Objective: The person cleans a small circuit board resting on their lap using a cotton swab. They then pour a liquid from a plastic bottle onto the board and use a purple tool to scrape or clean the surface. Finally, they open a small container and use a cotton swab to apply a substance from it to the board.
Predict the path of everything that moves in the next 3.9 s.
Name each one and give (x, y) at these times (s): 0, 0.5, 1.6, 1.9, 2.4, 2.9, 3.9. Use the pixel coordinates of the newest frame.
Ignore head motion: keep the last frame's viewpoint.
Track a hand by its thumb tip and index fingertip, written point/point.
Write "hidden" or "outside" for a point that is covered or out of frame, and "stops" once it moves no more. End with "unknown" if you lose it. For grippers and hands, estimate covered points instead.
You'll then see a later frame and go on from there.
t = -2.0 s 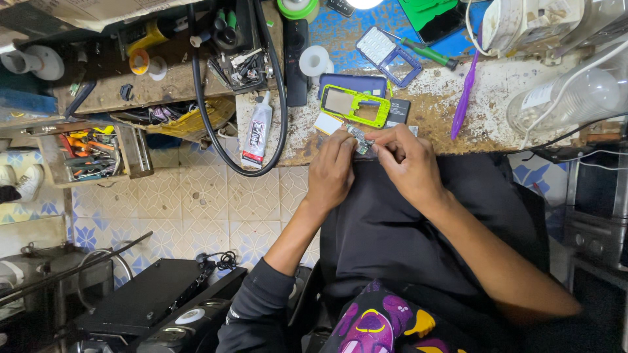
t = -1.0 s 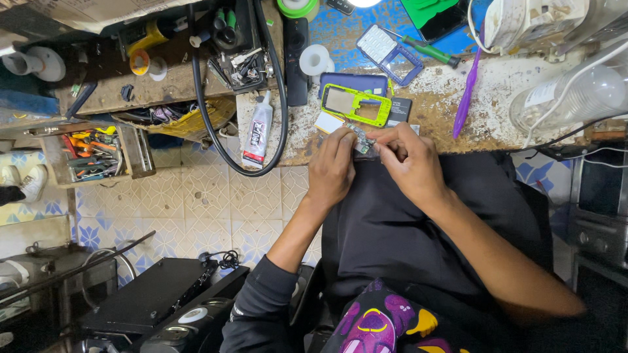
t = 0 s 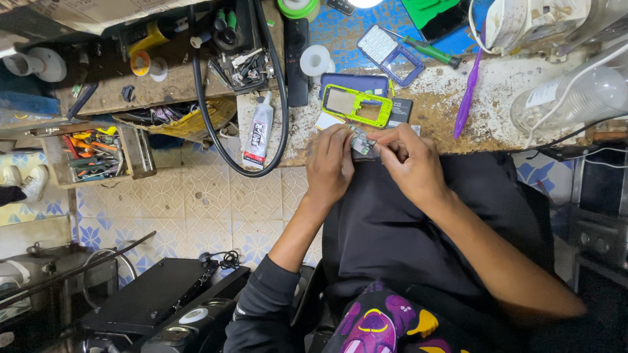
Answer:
left hand: (350, 135)/(350, 131) (297, 134)/(312, 136) (291, 130)/(299, 123) (291, 141)/(299, 146) (295, 128)/(300, 120) (326, 136)/(329, 130) (360, 145)/(359, 139)

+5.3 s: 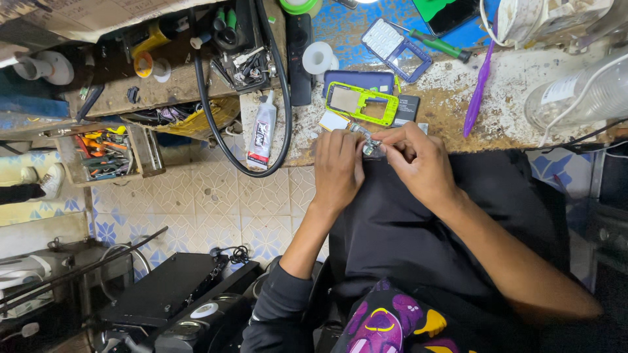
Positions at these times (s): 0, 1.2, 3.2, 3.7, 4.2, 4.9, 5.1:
clear plastic bottle with white cap: (579, 96) (579, 96) (573, 92) (586, 132) (597, 169) (418, 165) (415, 162)
left hand: (362, 142)/(359, 141) (327, 137)/(330, 131) (297, 141)/(305, 131) (310, 138)/(306, 134) (311, 138)/(305, 148) (304, 141)/(307, 131) (308, 136)/(304, 139)
right hand: (384, 146)/(386, 142) (384, 144)/(385, 142) (582, 103)/outside unknown

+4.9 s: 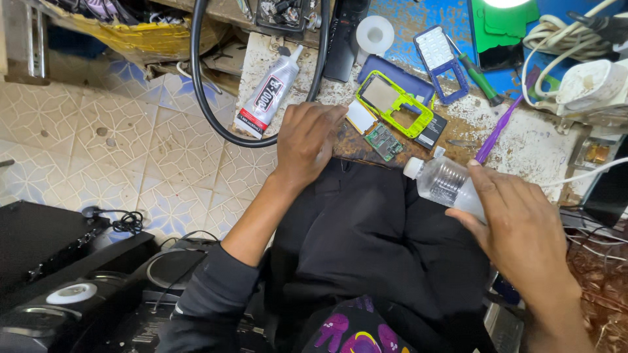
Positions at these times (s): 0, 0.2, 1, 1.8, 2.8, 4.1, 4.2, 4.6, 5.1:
clear plastic bottle with white cap: (459, 188) (455, 184) (451, 180) (450, 181) (453, 178) (450, 177) (448, 178) (446, 182) (448, 186)
left hand: (329, 119)/(345, 110) (343, 117)/(340, 118) (348, 118)/(336, 120) stops

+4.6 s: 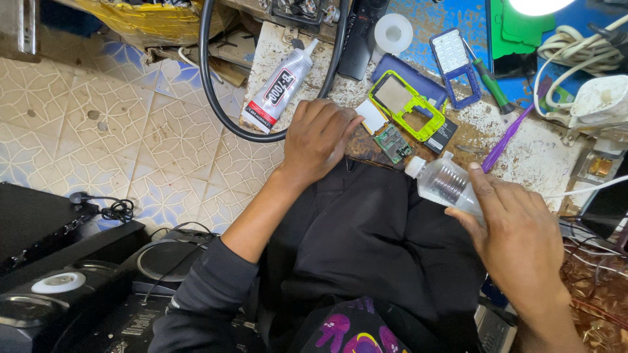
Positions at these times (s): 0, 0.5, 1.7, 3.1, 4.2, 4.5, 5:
clear plastic bottle with white cap: (455, 187) (456, 191) (594, 189) (591, 181) stops
purple toothbrush: (506, 137) (506, 137) (506, 137) (461, 177) (411, 173) (415, 168) (407, 164)
left hand: (362, 116)/(350, 119) (364, 116)/(351, 119) (355, 116)/(356, 114) (383, 144)/(390, 130) (384, 137)/(388, 128) (384, 138)/(389, 128) (389, 142)/(403, 127)
right hand: (449, 214)/(473, 165) (450, 217)/(474, 170) (564, 193)/outside (456, 214)/(475, 182) (428, 214)/(422, 185) (426, 211)/(426, 181) (411, 208)/(418, 175)

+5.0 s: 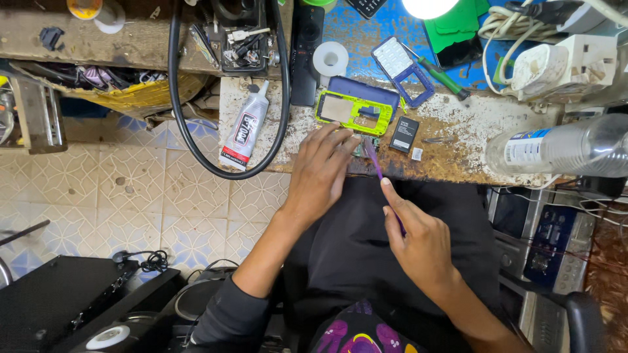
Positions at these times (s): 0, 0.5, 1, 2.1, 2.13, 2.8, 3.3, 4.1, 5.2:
purple toothbrush: (379, 171) (381, 172) (392, 179) (392, 181) (393, 180) (383, 172) (373, 193) (378, 188) (386, 183)
right hand: (389, 212)/(385, 180) (394, 216)/(388, 182) (407, 222)/(401, 192) (405, 223)/(399, 192) (405, 221)/(400, 190) (394, 214)/(390, 183) (391, 230)/(383, 200) (398, 232)/(389, 202) (406, 221)/(392, 194)

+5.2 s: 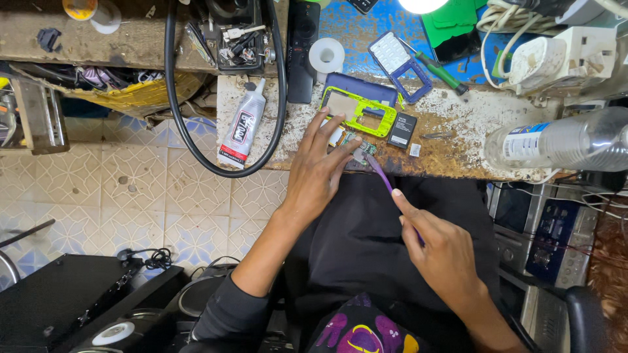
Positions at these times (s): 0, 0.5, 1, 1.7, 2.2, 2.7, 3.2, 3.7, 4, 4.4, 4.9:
purple toothbrush: (385, 179) (383, 179) (396, 170) (389, 174) (390, 172) (392, 174) (391, 170) (388, 177) (388, 177) (390, 172) (389, 169)
right hand: (405, 218)/(390, 191) (401, 215)/(386, 188) (407, 210)/(401, 182) (403, 213)/(396, 184) (406, 214)/(398, 183) (408, 211)/(396, 182) (405, 211)/(397, 180) (406, 216)/(396, 186) (407, 215)/(391, 187) (408, 210)/(394, 181) (404, 203)/(391, 174)

